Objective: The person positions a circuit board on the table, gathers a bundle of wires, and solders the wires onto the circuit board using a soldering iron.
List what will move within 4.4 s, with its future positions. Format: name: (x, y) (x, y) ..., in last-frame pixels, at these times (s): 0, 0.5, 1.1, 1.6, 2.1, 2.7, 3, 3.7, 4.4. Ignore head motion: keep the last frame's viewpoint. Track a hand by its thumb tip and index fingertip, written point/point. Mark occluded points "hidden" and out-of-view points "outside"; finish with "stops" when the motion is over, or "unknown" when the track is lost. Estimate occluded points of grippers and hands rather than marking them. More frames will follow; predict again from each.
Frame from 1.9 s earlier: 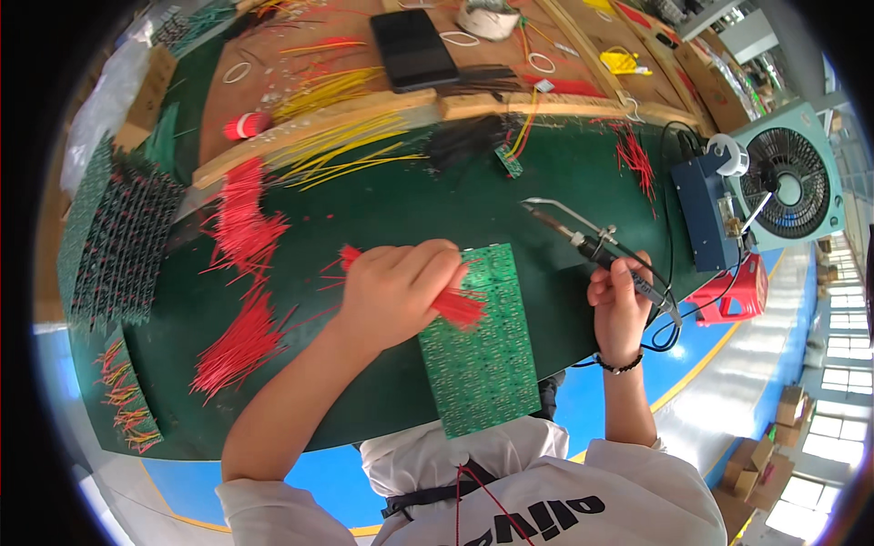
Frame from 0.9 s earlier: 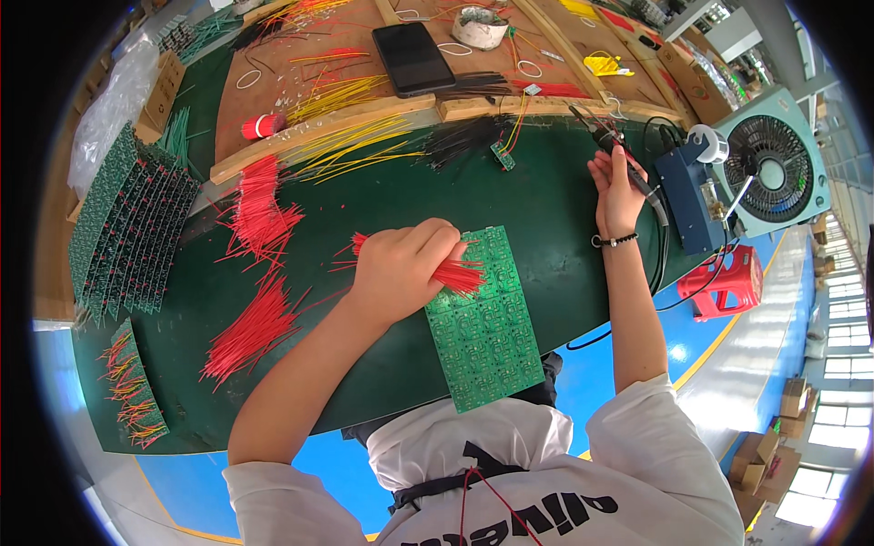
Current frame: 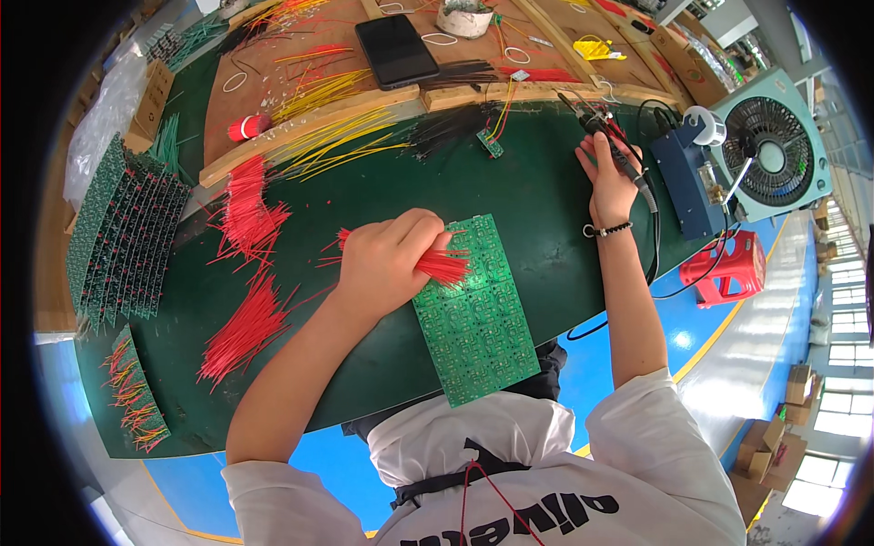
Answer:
soldering iron with solder feed tube: (594, 124) (601, 126) (597, 137) (599, 132) (607, 135) (628, 139) (638, 141) (594, 145) (577, 237)
right hand: (601, 136)/(610, 143) (604, 137)/(611, 144) (605, 135)/(601, 140) (611, 135)/(604, 140) (638, 142)/(616, 151) (653, 149)/(635, 166) (657, 150)/(638, 164) (636, 148)/(609, 165) (608, 218)/(592, 199)

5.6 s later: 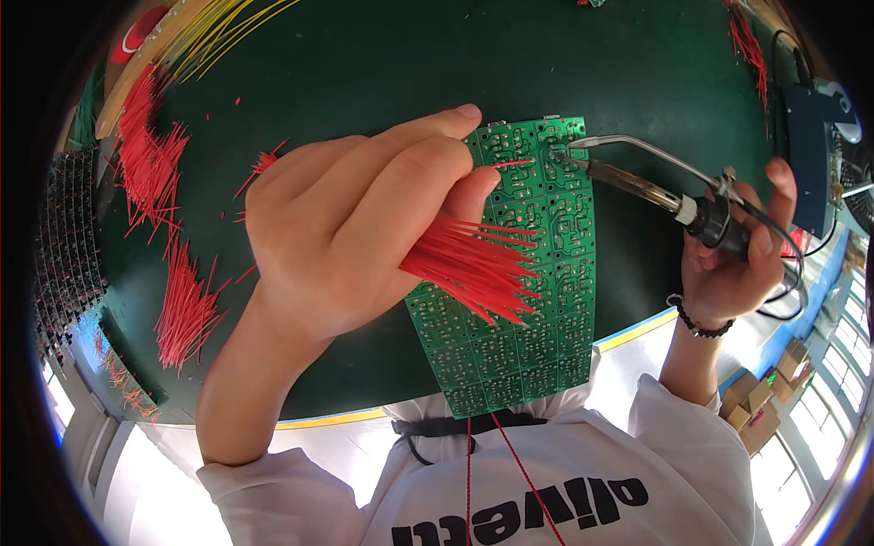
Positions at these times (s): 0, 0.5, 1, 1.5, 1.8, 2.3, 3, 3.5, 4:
soldering iron with solder feed tube: (707, 220) (663, 286) (647, 288) (646, 286) (645, 287) (645, 283) (652, 283) stops
right hand: (762, 232)/(753, 151) (696, 342)/(784, 291) (662, 344)/(759, 310) (684, 339)/(764, 298) (687, 340)/(759, 292) (690, 333)/(762, 287) (694, 334)/(772, 278) (695, 331)/(769, 272) (702, 327)/(765, 263)

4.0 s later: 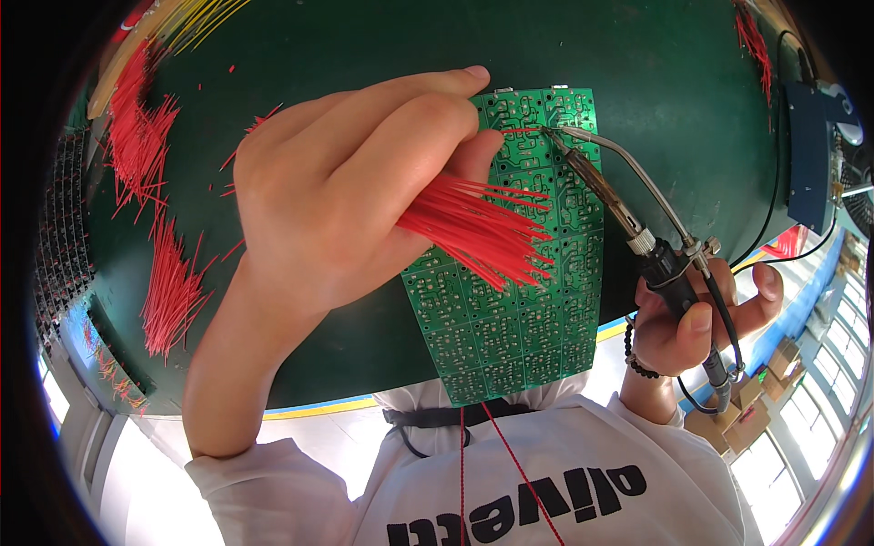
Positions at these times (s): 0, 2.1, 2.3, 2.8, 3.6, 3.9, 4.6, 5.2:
soldering iron with solder feed tube: (660, 265) (666, 243) (662, 235) (658, 252) (660, 287) (663, 290) (661, 284) (669, 284)
bundle of red wires: (415, 207) (384, 200) (377, 201) (397, 208) (419, 245) (423, 243) hidden hidden
left hand: (456, 131)/(447, 118) (441, 141)/(455, 129) (441, 139)/(452, 128) (469, 134)/(487, 124) (465, 152)/(474, 131) (470, 148)/(476, 133) unknown
right hand: (708, 312)/(768, 251) (706, 276)/(749, 219) (700, 260)/(750, 211) (717, 303)/(764, 232) (707, 314)/(768, 252) (708, 315)/(773, 262) (704, 309)/(766, 247) (722, 296)/(765, 246)

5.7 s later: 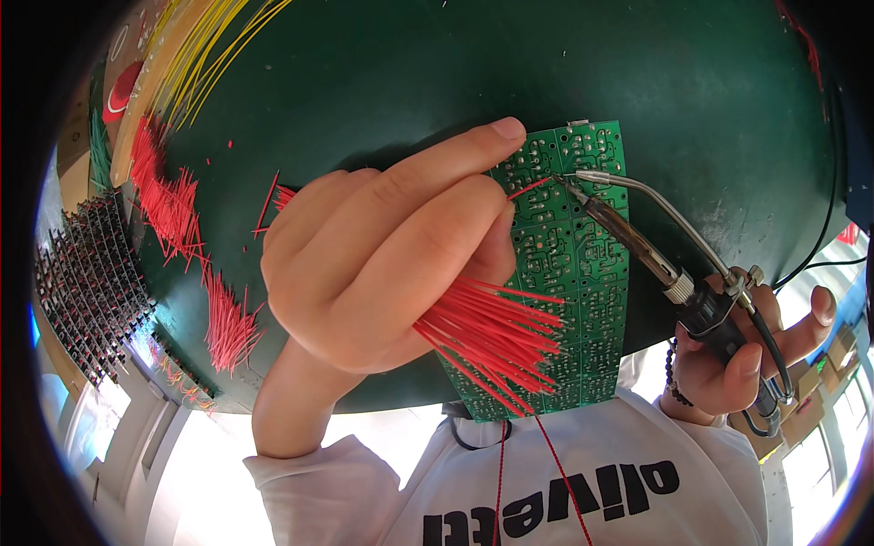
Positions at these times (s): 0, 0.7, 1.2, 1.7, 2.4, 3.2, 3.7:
soldering iron with solder feed tube: (699, 310) (699, 309) (699, 310) (710, 310) (741, 218) (724, 219) (711, 227)
bundle of red wires: (430, 303) (430, 302) (428, 302) (428, 297) (433, 230) stops
left hand: (476, 194)/(474, 185) (467, 197)/(474, 186) (467, 196)/(471, 192) (465, 197)/(474, 189) (477, 174)/(484, 171) stops
right hand: (739, 352)/(809, 276) (737, 353)/(803, 283) (739, 352)/(804, 279) (763, 361)/(818, 268) (809, 242)/(801, 160) (773, 242)/(807, 163) (761, 251)/(804, 167)

